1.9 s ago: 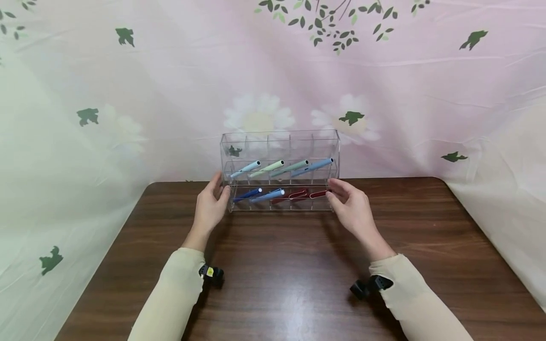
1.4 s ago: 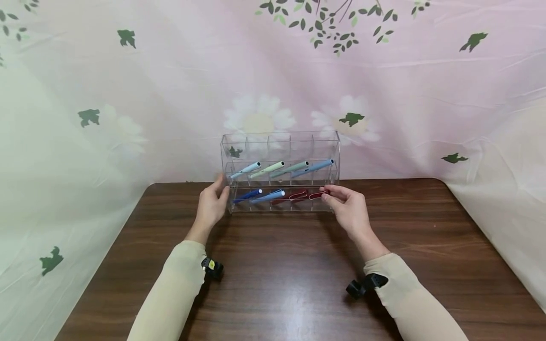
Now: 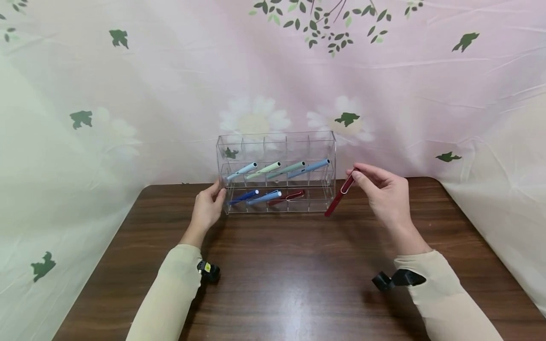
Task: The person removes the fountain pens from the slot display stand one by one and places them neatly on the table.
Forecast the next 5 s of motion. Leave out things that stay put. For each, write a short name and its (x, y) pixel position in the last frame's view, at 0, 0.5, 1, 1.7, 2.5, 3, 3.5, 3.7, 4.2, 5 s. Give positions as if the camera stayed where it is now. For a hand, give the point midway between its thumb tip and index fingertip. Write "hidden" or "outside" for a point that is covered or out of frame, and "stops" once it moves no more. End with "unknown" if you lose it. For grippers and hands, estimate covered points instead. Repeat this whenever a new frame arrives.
dark red fountain pen: (340, 195) (350, 217) (347, 230) (345, 236) stops
right hand: (360, 170) (355, 186) (346, 201) (343, 210) (343, 209) (350, 191) (350, 176) (349, 172) (342, 164) (330, 161)

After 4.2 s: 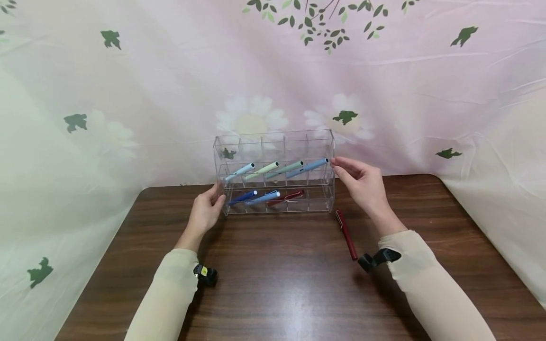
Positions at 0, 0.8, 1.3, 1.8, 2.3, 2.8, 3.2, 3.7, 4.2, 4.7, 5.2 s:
light blue fountain pen: (308, 168) (308, 168) (313, 166) (321, 160) (332, 158) (345, 169) (353, 182) (356, 204) (356, 219) (355, 227) (353, 233)
right hand: (340, 163) (329, 160) (336, 157) (344, 151) (356, 146) (368, 149) (372, 157) (366, 176) (361, 191) (358, 200) (354, 208)

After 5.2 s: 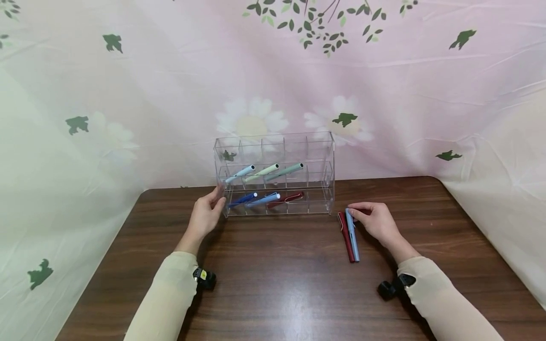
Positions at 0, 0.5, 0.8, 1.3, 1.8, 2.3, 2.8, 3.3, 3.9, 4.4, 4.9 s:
right hand: (354, 210) (354, 209) (356, 209) (357, 205) (355, 196) (347, 191) (333, 191) (320, 190) (307, 192) stops

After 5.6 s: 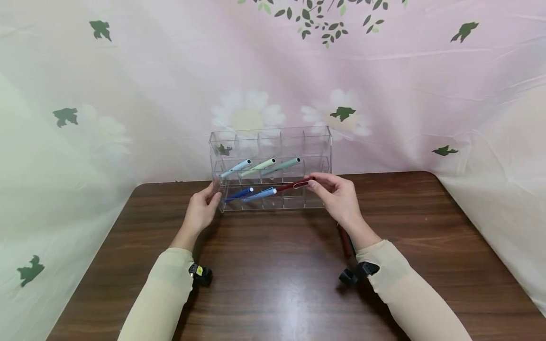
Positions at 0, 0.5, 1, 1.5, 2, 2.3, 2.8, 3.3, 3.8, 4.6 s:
dark red fountain pen: (293, 186) (305, 184) (318, 192) (334, 194) (345, 201) (356, 201) (366, 213) (363, 223) (361, 228) (357, 232)
right hand: (313, 180) (327, 172) (336, 173) (349, 172) (358, 172) (367, 173) (368, 182) (364, 193) (359, 200) (356, 204)

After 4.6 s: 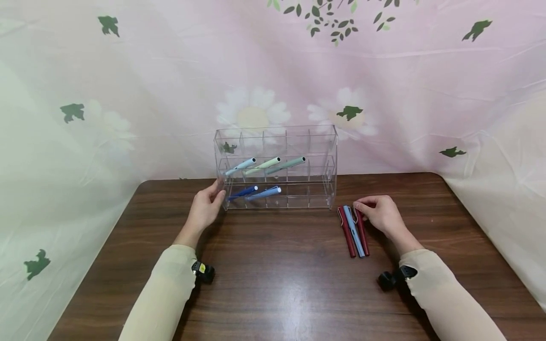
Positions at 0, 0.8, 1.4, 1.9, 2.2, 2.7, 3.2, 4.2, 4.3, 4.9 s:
right hand: (361, 204) (362, 205) (366, 194) (362, 184) (357, 179) (348, 177) (337, 173) (318, 158) (315, 157) (307, 158)

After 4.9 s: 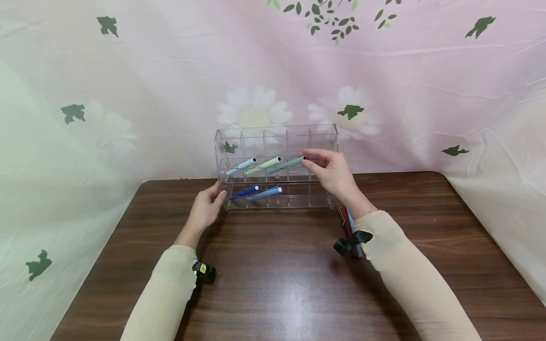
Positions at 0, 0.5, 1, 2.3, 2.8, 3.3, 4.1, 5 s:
sage green fountain pen: (287, 165) (287, 165) (288, 164) (307, 154) (315, 155) (325, 163) (339, 174) (362, 193)
right hand: (307, 158) (305, 160) (306, 158) (329, 143) (336, 140) (342, 143) (354, 151) (372, 166)

